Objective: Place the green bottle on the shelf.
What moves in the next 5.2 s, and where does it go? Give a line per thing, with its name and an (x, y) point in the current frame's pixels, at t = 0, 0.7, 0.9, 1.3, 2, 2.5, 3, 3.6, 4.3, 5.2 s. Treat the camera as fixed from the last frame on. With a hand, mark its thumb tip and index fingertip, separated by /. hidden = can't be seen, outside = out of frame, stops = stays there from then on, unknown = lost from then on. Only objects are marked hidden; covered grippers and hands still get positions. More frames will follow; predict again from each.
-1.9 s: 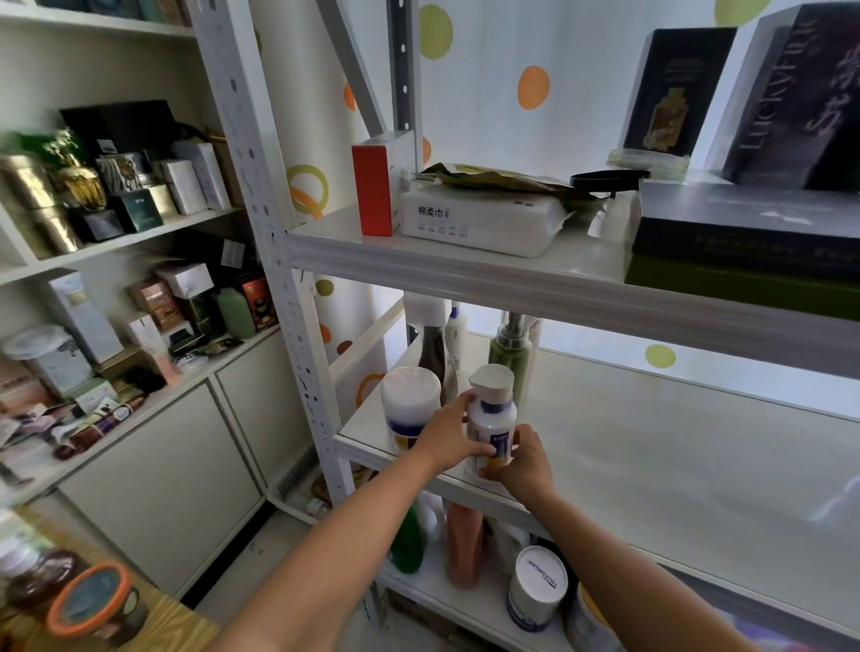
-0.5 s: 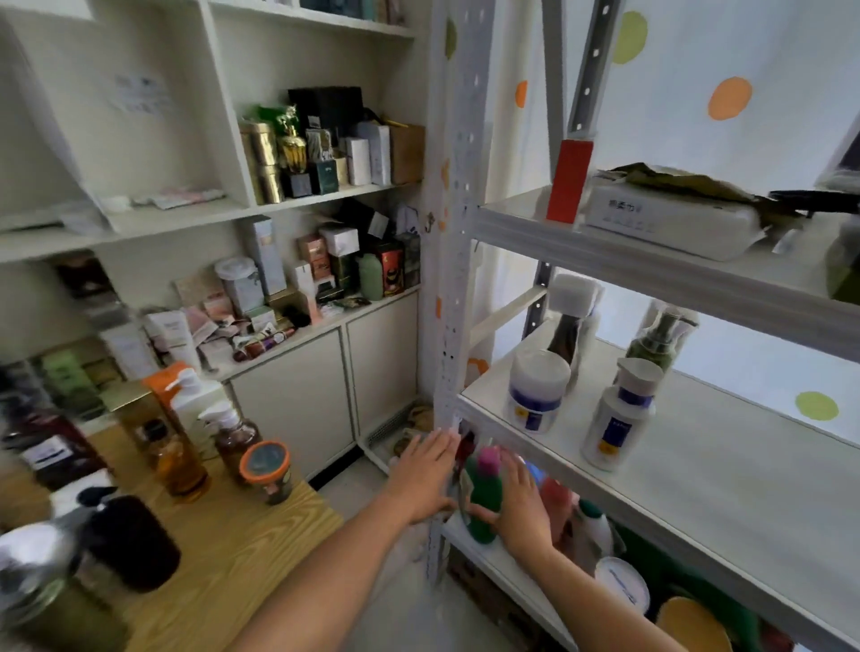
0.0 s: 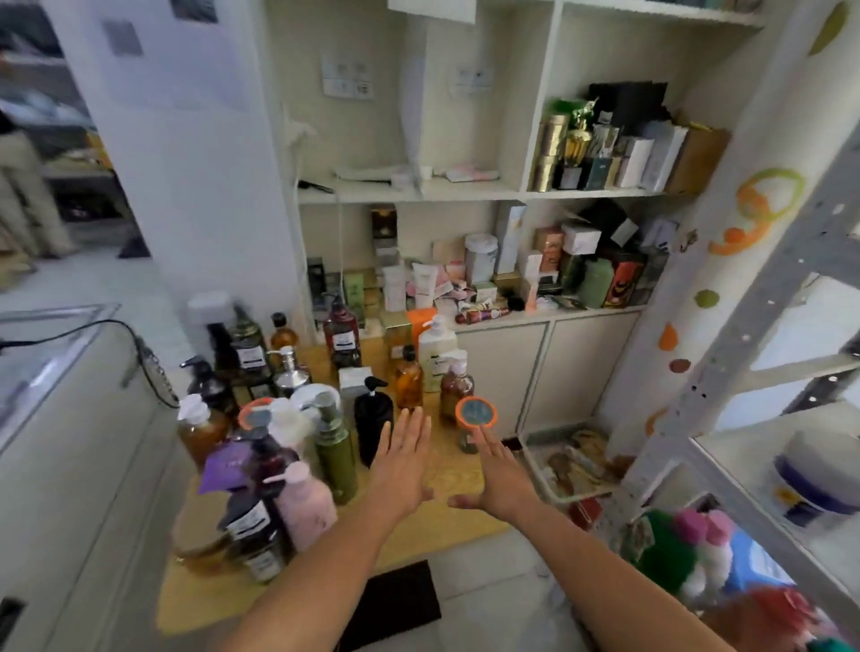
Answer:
green pump bottle: (336, 454) (336, 454) (350, 463) (427, 455) (666, 457) outside outside outside outside hidden
left hand: (435, 486)/(425, 410) (327, 416)/(324, 385) (355, 415)/(354, 402) (422, 399)/(420, 378) (684, 498)/(655, 448) outside outside outside outside (551, 529)/(534, 443)
right hand: (442, 497)/(478, 419) (335, 487)/(345, 398) (352, 490)/(356, 408) (421, 490)/(435, 435) (647, 466)/(663, 457) outside outside outside outside (546, 530)/(593, 467)

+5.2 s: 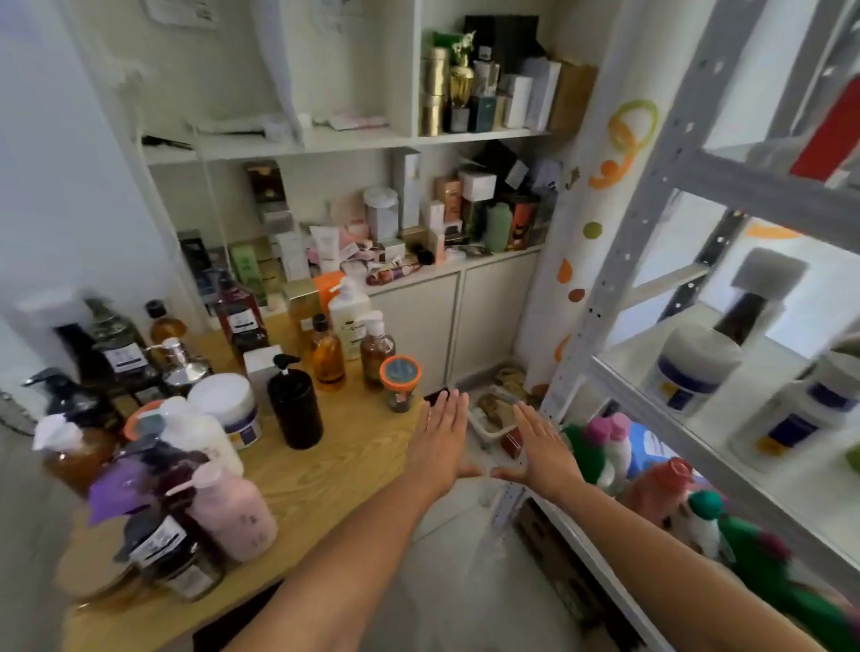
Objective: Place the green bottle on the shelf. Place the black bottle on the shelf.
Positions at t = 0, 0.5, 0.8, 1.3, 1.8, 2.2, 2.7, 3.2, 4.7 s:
black pump bottle: (296, 406) (296, 406) (290, 400) (304, 397) (323, 360) (415, 371) (691, 421) outside outside
left hand: (486, 464)/(461, 388) (303, 411)/(230, 379) (297, 373)/(246, 363) (293, 367)/(287, 362) (313, 303)/(308, 300) (432, 317)/(408, 302) (697, 461)/(685, 393) outside (664, 504)/(662, 422)
right hand: (481, 465)/(516, 398) (313, 430)/(319, 353) (310, 432)/(293, 366) (331, 426)/(320, 368) (328, 408)/(324, 359) (405, 421)/(410, 370) (651, 464)/(678, 424) outside (679, 518)/(733, 454)

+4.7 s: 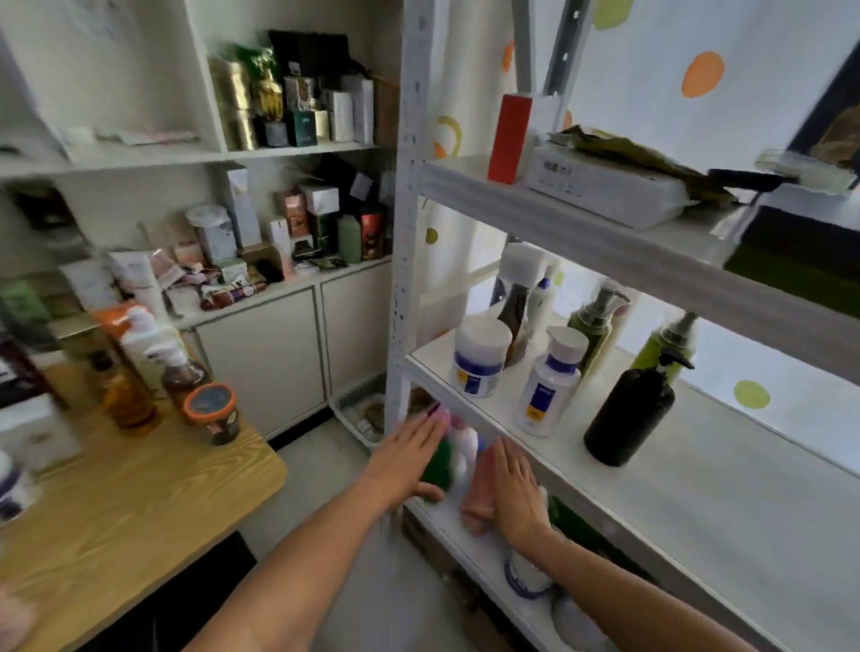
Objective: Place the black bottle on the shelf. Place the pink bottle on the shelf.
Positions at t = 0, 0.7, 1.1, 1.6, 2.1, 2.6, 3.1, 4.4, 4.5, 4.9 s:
pink pump bottle: (13, 618) (13, 618) outside (45, 589) (250, 450) (480, 420) (613, 442) (618, 414) (620, 412) (628, 404)
left hand: (448, 487)/(444, 410) outside outside (16, 541)/outside (224, 412)/(213, 397) (472, 452)/(467, 387) (612, 477)/(605, 429) (616, 437)/(613, 386) (617, 435)/(614, 384) (623, 427)/(619, 381)
right hand: (457, 497)/(502, 428) (13, 575)/(39, 454) outside (11, 567)/(11, 543) (229, 498)/(246, 444) (441, 462)/(477, 427) (587, 475)/(617, 453) (592, 457)/(622, 414) (593, 455)/(623, 411) (601, 444)/(629, 401)

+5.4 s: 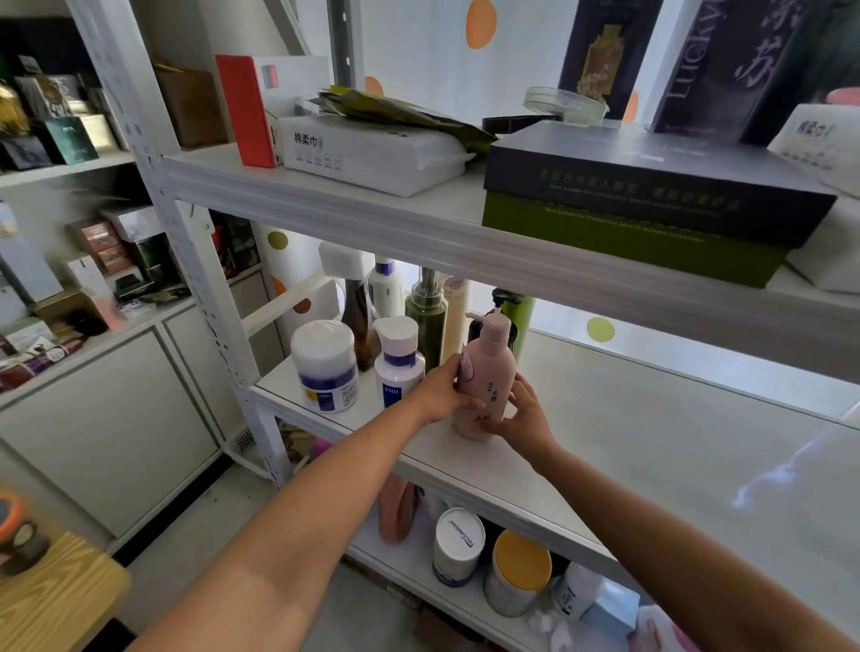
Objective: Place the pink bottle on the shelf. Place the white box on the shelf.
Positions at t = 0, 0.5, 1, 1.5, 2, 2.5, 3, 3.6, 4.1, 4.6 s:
pink pump bottle: (485, 379) (478, 394) stops
small white box: outside outside outside outside outside outside outside outside (13, 624) (445, 523)
left hand: (482, 404)/(474, 360) (463, 446)/(448, 388) (277, 536)/(271, 443) outside outside outside outside outside outside (437, 511)/(448, 455)
right hand: (472, 425)/(493, 375) (457, 454)/(482, 422) (265, 573)/(300, 468) outside outside outside outside outside outside/(44, 579) (449, 561)/(450, 493)

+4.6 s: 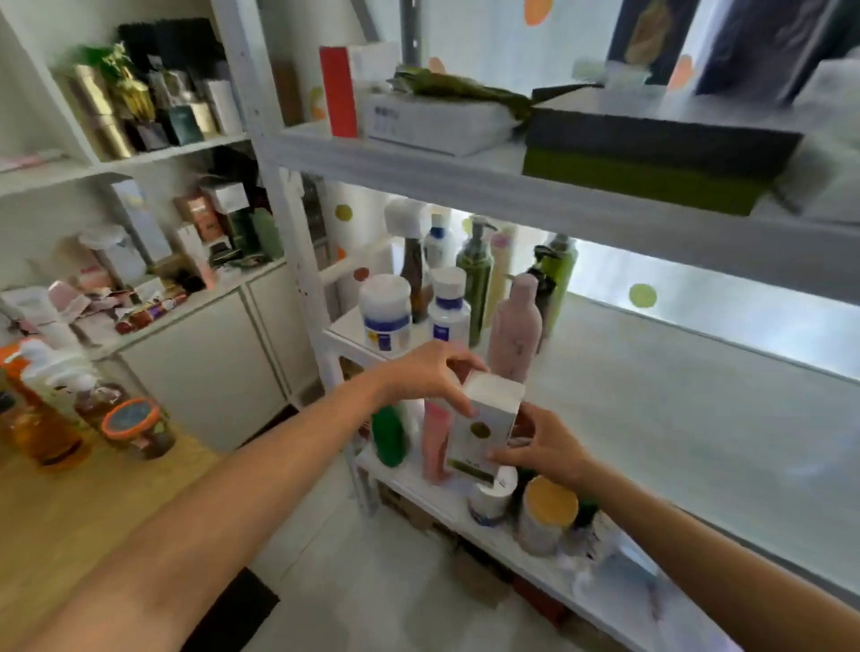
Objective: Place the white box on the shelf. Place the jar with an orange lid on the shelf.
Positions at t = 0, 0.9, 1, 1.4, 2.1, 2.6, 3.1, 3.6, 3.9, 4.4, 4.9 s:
small white box: (484, 428) (610, 368) (611, 366) (606, 351) (601, 327) (604, 321) stops
left hand: (477, 411)/(489, 374) (598, 377)/(607, 355) (590, 377)/(595, 352) (578, 378)/(581, 353) (587, 371)/(581, 328) (602, 443)/(581, 374) (501, 491)/(471, 411) (247, 514)/(192, 457) (83, 565)/(4, 518) (95, 506)/(27, 466) (149, 455)/(91, 430)
right hand: (485, 456)/(489, 410) (620, 388)/(639, 369) (618, 392)/(641, 383) (615, 396)/(622, 370) (608, 375)/(608, 340) (601, 431)/(618, 378) (500, 489)/(498, 412) (218, 526)/(227, 438) (79, 534)/(85, 452) (134, 454)/(137, 389) (157, 441)/(156, 393)

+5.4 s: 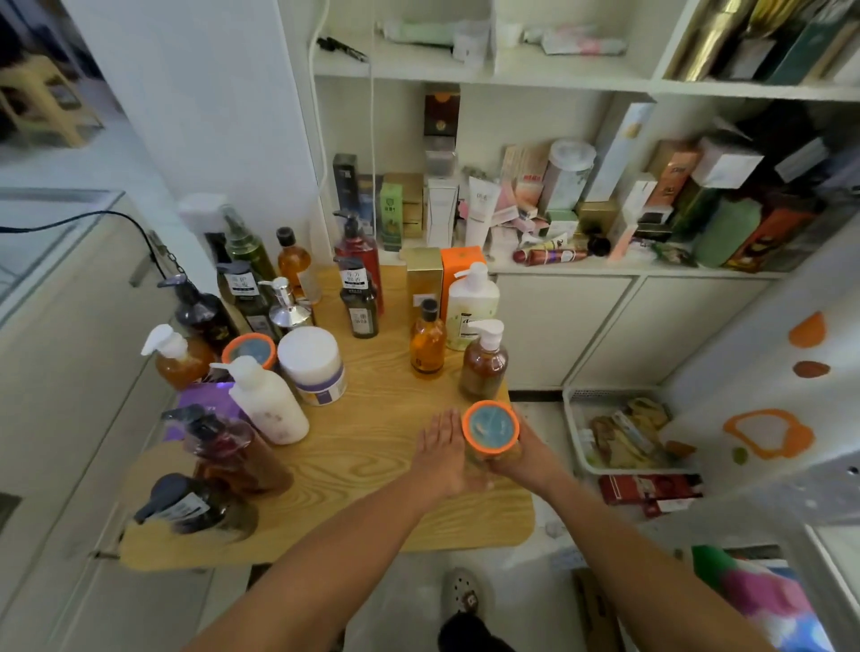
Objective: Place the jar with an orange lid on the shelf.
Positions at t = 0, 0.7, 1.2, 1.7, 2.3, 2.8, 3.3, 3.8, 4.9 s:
jar with orange lid: (490, 433) (605, 583) outside hidden hidden hidden hidden hidden hidden
left hand: (493, 480)/(453, 406) (587, 620)/(564, 489) outside unknown
right hand: (474, 466)/(497, 412) (563, 586)/(603, 541) outside unknown

